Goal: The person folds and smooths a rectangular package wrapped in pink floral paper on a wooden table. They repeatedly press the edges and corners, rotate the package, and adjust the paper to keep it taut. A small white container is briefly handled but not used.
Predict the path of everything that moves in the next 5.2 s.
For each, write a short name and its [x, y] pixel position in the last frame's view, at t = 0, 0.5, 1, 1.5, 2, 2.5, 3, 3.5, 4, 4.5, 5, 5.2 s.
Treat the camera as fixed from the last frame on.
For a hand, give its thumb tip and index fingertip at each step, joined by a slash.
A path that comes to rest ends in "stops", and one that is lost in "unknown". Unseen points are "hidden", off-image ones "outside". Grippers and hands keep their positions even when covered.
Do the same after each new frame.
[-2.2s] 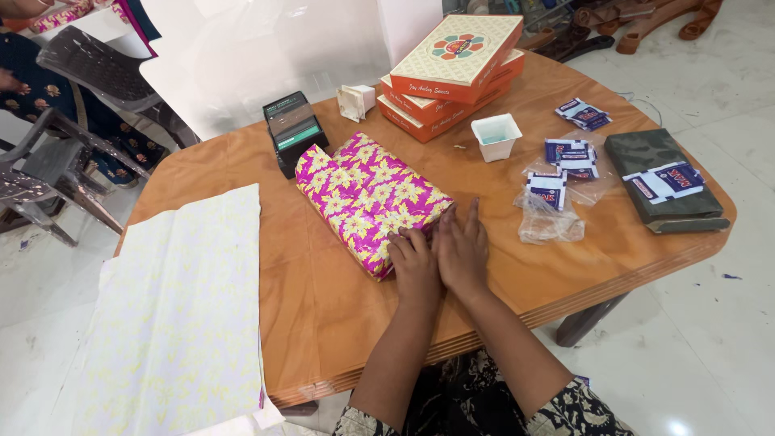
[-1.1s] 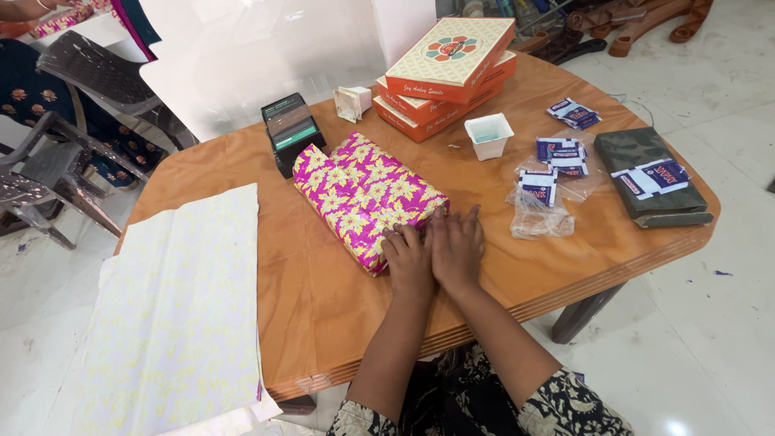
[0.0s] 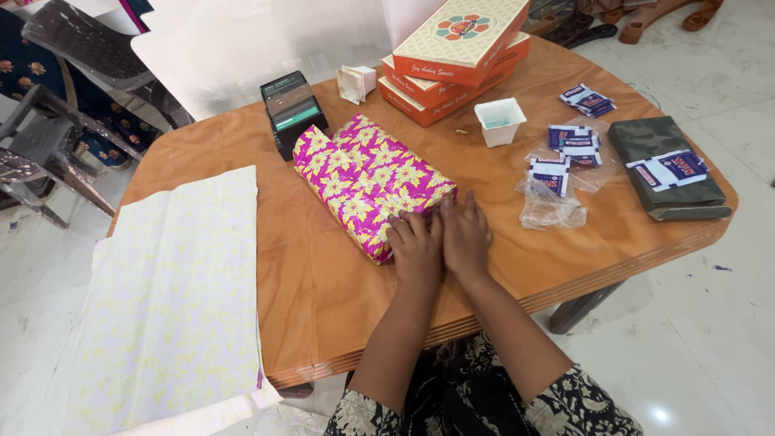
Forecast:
left hand: [429, 230]/[428, 207] [429, 230]/[428, 207] [428, 231]/[430, 204] [428, 232]/[428, 203] [426, 232]/[422, 203] [430, 230]/[428, 206] [434, 235]/[430, 212] [399, 264]/[366, 217] [390, 255]/[372, 226] [387, 253]/[372, 223] [423, 236]/[399, 211] [439, 218]/[408, 201]
right hand: [447, 210]/[444, 206] [450, 209]/[440, 204] [443, 211]/[439, 213] [437, 214]/[434, 223] [432, 213]/[435, 217] [444, 205]/[440, 224] [471, 198]/[482, 188] [462, 199]/[475, 185] [463, 197]/[473, 185] [451, 200]/[473, 185] [470, 139]/[468, 142] [456, 128]/[454, 140]

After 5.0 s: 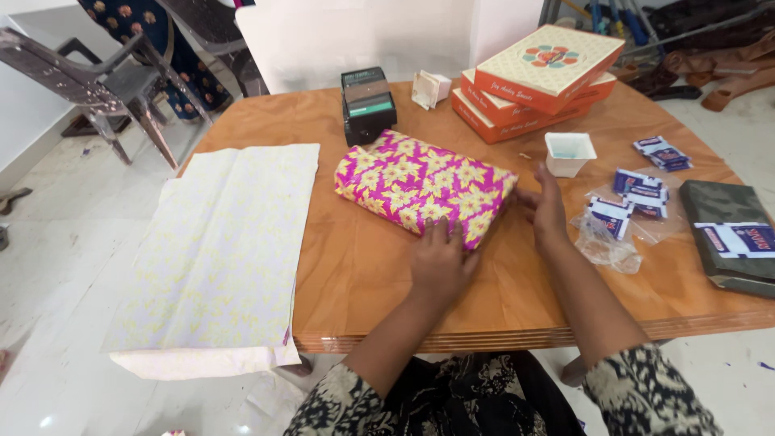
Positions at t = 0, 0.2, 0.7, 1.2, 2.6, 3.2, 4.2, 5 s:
small white plastic cup with blue contents: [569, 153] [569, 153] [569, 153] [569, 153] [572, 174] [581, 178] [573, 177] [580, 176]
left hand: [475, 253]/[458, 223] [492, 240]/[467, 216] [490, 241]/[469, 223] [491, 233]/[474, 212] [490, 239]/[476, 218] stops
right hand: [542, 172]/[536, 176] [530, 159]/[521, 171] [522, 168]/[513, 174] [526, 163]/[537, 154] [566, 193]/[574, 186] [569, 191]/[585, 188] [565, 189]/[579, 186] [564, 183]/[578, 189]

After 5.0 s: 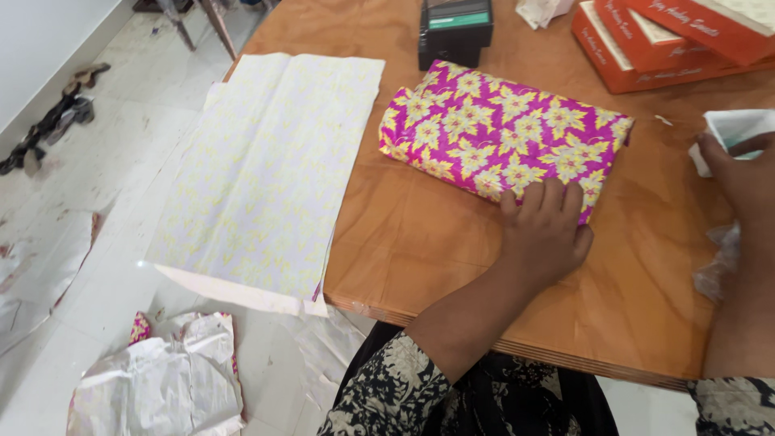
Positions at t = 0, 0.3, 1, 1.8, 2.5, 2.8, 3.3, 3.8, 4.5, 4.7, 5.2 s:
pink floral wrapped package: [506, 137] [508, 137] [506, 139] [492, 117] [480, 119] stops
left hand: [583, 225]/[571, 199] [583, 225]/[573, 200] [580, 224]/[567, 196] [559, 204]/[544, 176] [572, 206]/[540, 171] [553, 200]/[541, 172] [550, 204]/[540, 177] [549, 206]/[539, 176] stops
right hand: [710, 144]/[726, 155] [735, 112]/[724, 122] unknown

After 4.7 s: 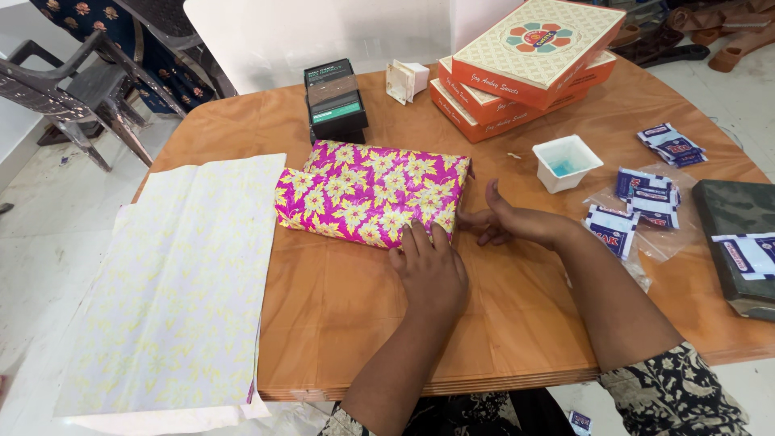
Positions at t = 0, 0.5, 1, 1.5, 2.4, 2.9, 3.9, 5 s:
right hand: [491, 185]/[459, 223] [474, 228]/[455, 235] [476, 249]/[455, 243] [484, 245]/[463, 239] [461, 196]/[451, 193] [482, 181]/[477, 190] [446, 216]/[473, 178] [452, 216]/[490, 188]

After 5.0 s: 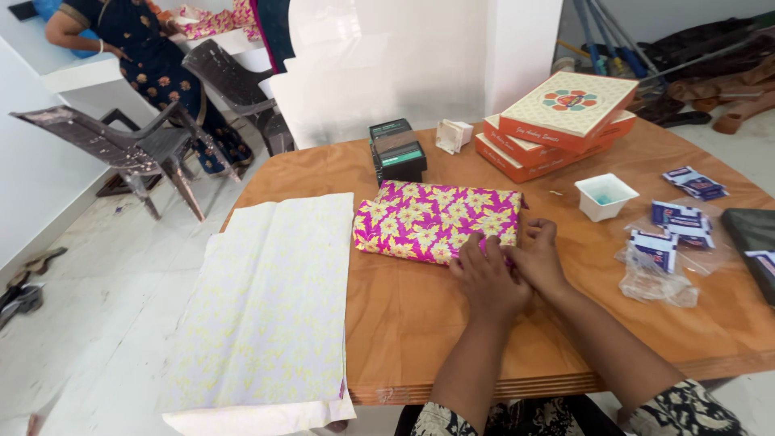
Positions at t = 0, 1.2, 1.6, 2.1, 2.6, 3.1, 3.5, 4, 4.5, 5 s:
pink floral wrapped package: [438, 223] [441, 224] [441, 219] [442, 219] [458, 228] [456, 222] [456, 224] [454, 223] [465, 221] [455, 218]
left hand: [513, 261]/[493, 237] [416, 250]/[391, 247] [372, 223]/[339, 223] [385, 233]/[337, 227] [400, 252]/[359, 240] [387, 234]/[373, 203] [419, 256]/[399, 209] [410, 251]/[404, 206] [473, 267]/[465, 218] [481, 258]/[483, 225]
right hand: [502, 242]/[534, 218] [504, 247]/[539, 219] [500, 243]/[536, 220] [511, 236]/[541, 208] [537, 216]/[543, 188] [526, 218]/[547, 184] [528, 221]/[549, 187] [518, 205]/[546, 169] [497, 208]/[531, 185] [480, 217]/[506, 180]

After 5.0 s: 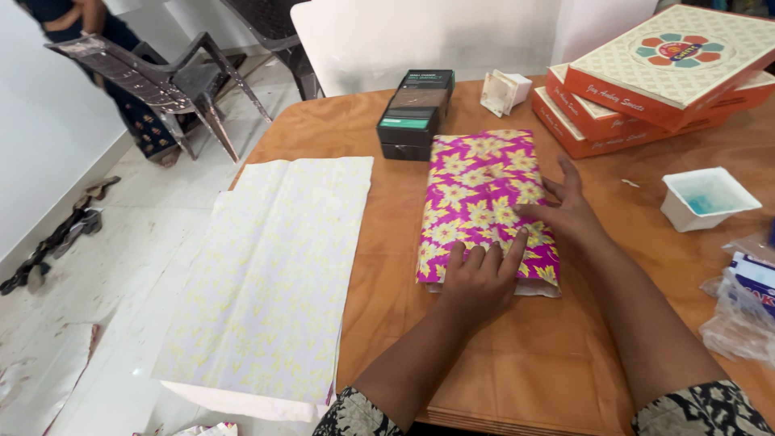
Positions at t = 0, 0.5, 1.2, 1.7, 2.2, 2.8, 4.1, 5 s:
left hand: [514, 268]/[521, 229] [503, 276]/[515, 225] [500, 287]/[520, 231] [505, 289]/[501, 237] [489, 283]/[499, 256] [487, 281]/[495, 255] [494, 287]/[491, 261] [421, 291]/[391, 264]
right hand: [520, 211]/[563, 161] [504, 242]/[503, 204] [517, 294]/[500, 206] [513, 272]/[525, 205] [513, 283]/[526, 216] [511, 290]/[525, 232] [492, 283]/[507, 231] [486, 279]/[500, 231]

